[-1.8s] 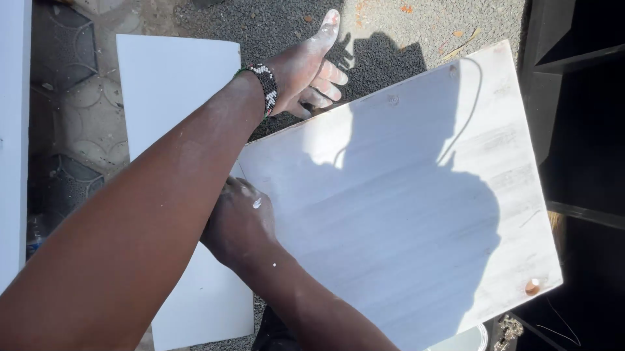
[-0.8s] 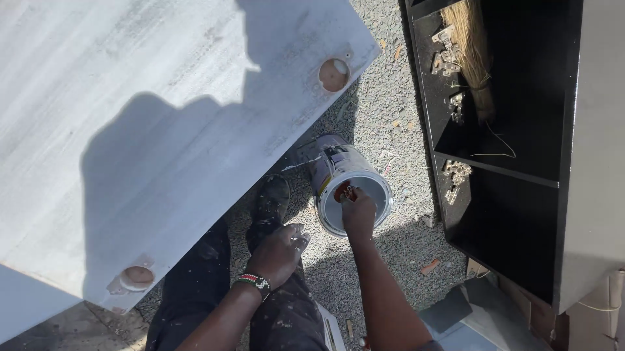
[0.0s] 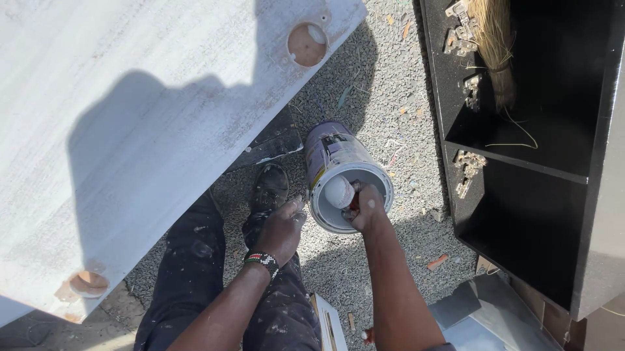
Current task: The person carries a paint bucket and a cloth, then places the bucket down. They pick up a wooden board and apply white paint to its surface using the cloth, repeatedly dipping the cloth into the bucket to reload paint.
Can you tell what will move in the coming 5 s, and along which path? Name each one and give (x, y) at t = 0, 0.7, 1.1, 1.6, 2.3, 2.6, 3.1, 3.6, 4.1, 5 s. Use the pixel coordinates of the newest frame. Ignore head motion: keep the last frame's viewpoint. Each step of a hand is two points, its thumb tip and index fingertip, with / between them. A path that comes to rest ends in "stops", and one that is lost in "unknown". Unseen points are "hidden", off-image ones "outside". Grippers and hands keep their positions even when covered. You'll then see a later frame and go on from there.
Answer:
paint-soaked orange cloth pad: (342, 194) (339, 206) (279, 147) (88, 269) (145, 212) (152, 197) outside outside (19, 294) outside
left hand: (306, 211)/(306, 203) (306, 220)/(312, 213) (191, 297)/(218, 299) outside outside outside outside outside outside outside
right hand: (354, 190)/(348, 194) (343, 200)/(343, 203) (298, 150)/(307, 167) (100, 261)/(87, 245) (133, 211)/(152, 206) (149, 193)/(145, 178) outside outside (41, 287)/(35, 276) outside/(51, 339)

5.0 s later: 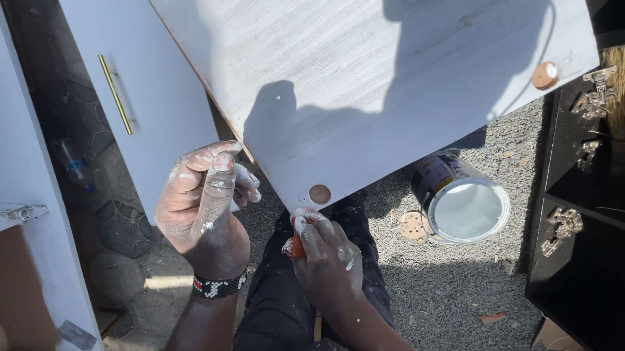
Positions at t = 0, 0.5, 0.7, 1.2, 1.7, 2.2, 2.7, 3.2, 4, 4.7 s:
paint-soaked orange cloth pad: (301, 232) (383, 249) (461, 229) (452, 193) (448, 206) (450, 212) (504, 210) (422, 88) (475, 75) (475, 55)
left hand: (225, 156)/(236, 152) (288, 188)/(301, 185) (400, 223)/(404, 228) (420, 226)/(415, 218) (414, 219)/(408, 213) (420, 220)/(415, 215) (427, 210)/(435, 220) (270, 124)/(280, 125) (248, 77)/(255, 107) (242, 50)/(250, 77)
right hand: (299, 241)/(299, 220) (377, 253)/(390, 239) (453, 227)/(466, 222) (448, 192)/(451, 188) (457, 202)/(455, 204) (458, 207)/(459, 210) (514, 197)/(497, 199) (433, 78)/(441, 76) (466, 78)/(471, 79) (468, 60)/(470, 66)

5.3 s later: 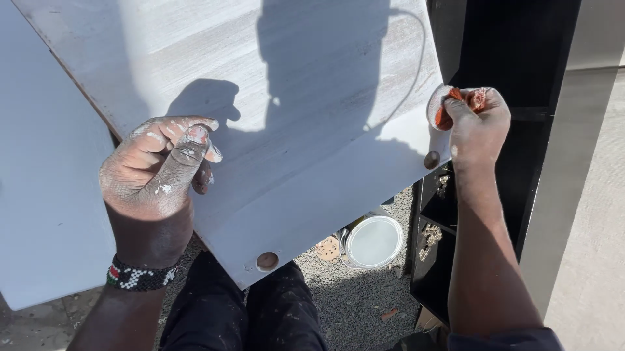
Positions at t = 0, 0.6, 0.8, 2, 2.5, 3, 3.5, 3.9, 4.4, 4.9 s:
paint-soaked orange cloth pad: (449, 106) (483, 75) (337, 140) (360, 232) (355, 229) (355, 244) (425, 255) (349, 132) (257, 175) (174, 214)
left hand: (198, 135)/(202, 166) (193, 130)/(193, 149) (165, 118)/(168, 137) (357, 271)/(355, 261) (355, 266)/(350, 258) (351, 265)/(349, 257) (344, 243)/(349, 249) (189, 171)/(190, 175) (128, 135)/(134, 135) (120, 127)/(131, 126)
right hand: (447, 103)/(450, 110) (473, 80)/(478, 78) (336, 140)/(341, 144) (359, 239)/(362, 229) (354, 233)/(353, 228) (365, 245)/(364, 244) (430, 248)/(425, 234) (358, 130)/(357, 123) (267, 167)/(270, 161) (200, 202)/(198, 192)

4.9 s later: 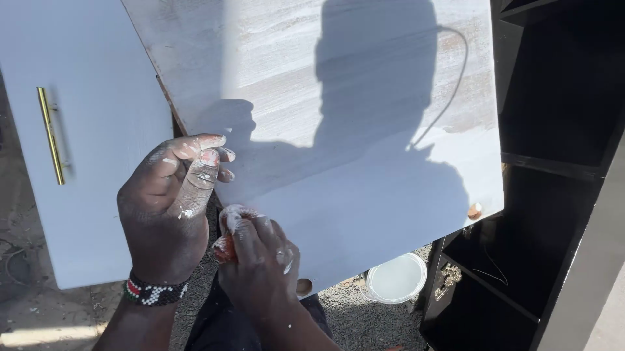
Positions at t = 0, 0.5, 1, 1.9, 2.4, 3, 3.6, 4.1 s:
paint-soaked orange cloth pad: (230, 232) (446, 144) (526, 114) (448, 104) (402, 97) (411, 305) (374, 259) (375, 266)
left hand: (210, 156)/(218, 154) (201, 147)/(208, 142) (213, 128)/(219, 130) (237, 95)/(247, 82) (179, 109)/(188, 91) (379, 326)/(378, 323) (358, 313)/(355, 289) (361, 302)/(355, 280)
right hand: (254, 223)/(254, 213) (435, 144)/(436, 150) (509, 111)/(511, 113) (227, 189)/(225, 170) (394, 103)/(402, 114) (408, 301)/(423, 296) (371, 261)/(374, 255) (380, 265)/(375, 269)

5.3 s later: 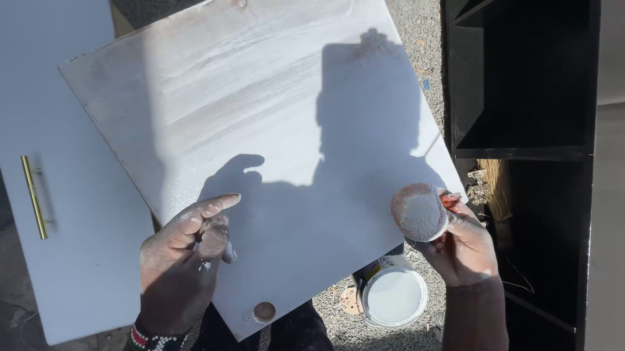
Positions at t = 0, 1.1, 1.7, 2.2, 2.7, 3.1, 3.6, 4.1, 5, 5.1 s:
paint-soaked orange cloth pad: (422, 212) (410, 46) (411, 51) (335, 70) (197, 114) (135, 131) (320, 34) (249, 230) (374, 279) (373, 278)
left hand: (221, 224)/(228, 225) (16, 68)/(62, 55) outside/(31, 9) (26, 1)/outside outside (37, 5)/outside outside (88, 176)/(126, 180) (347, 312)/(345, 297) (346, 313)/(344, 298)
right hand: (420, 234)/(432, 197) (404, 47)/(400, 50) (400, 55)/(395, 52) (316, 75)/(328, 77) (201, 106)/(199, 105) (160, 124)/(163, 125) (314, 36)/(316, 42) (246, 233)/(258, 221) (371, 278)/(374, 273) (369, 278)/(372, 274)

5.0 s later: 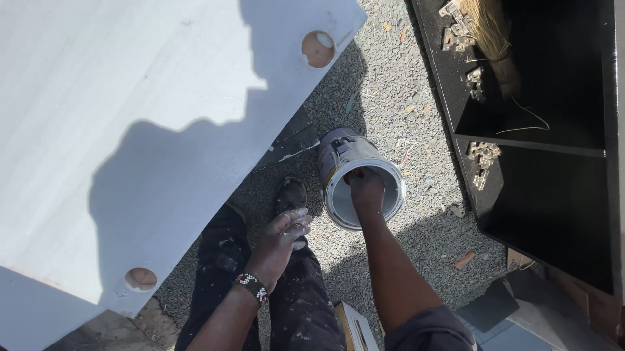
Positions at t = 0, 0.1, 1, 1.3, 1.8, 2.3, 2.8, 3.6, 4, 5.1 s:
paint-soaked orange cloth pad: (353, 176) (353, 176) (348, 208) (358, 206) outside outside outside outside outside outside
left hand: (307, 225)/(307, 208) (306, 226)/(307, 209) (302, 201)/(314, 200) (323, 204)/(327, 203) outside outside outside unknown
right hand: (348, 176)/(353, 170) (348, 177)/(352, 171) (353, 199)/(348, 198) (353, 194)/(357, 195) outside outside outside outside outside outside

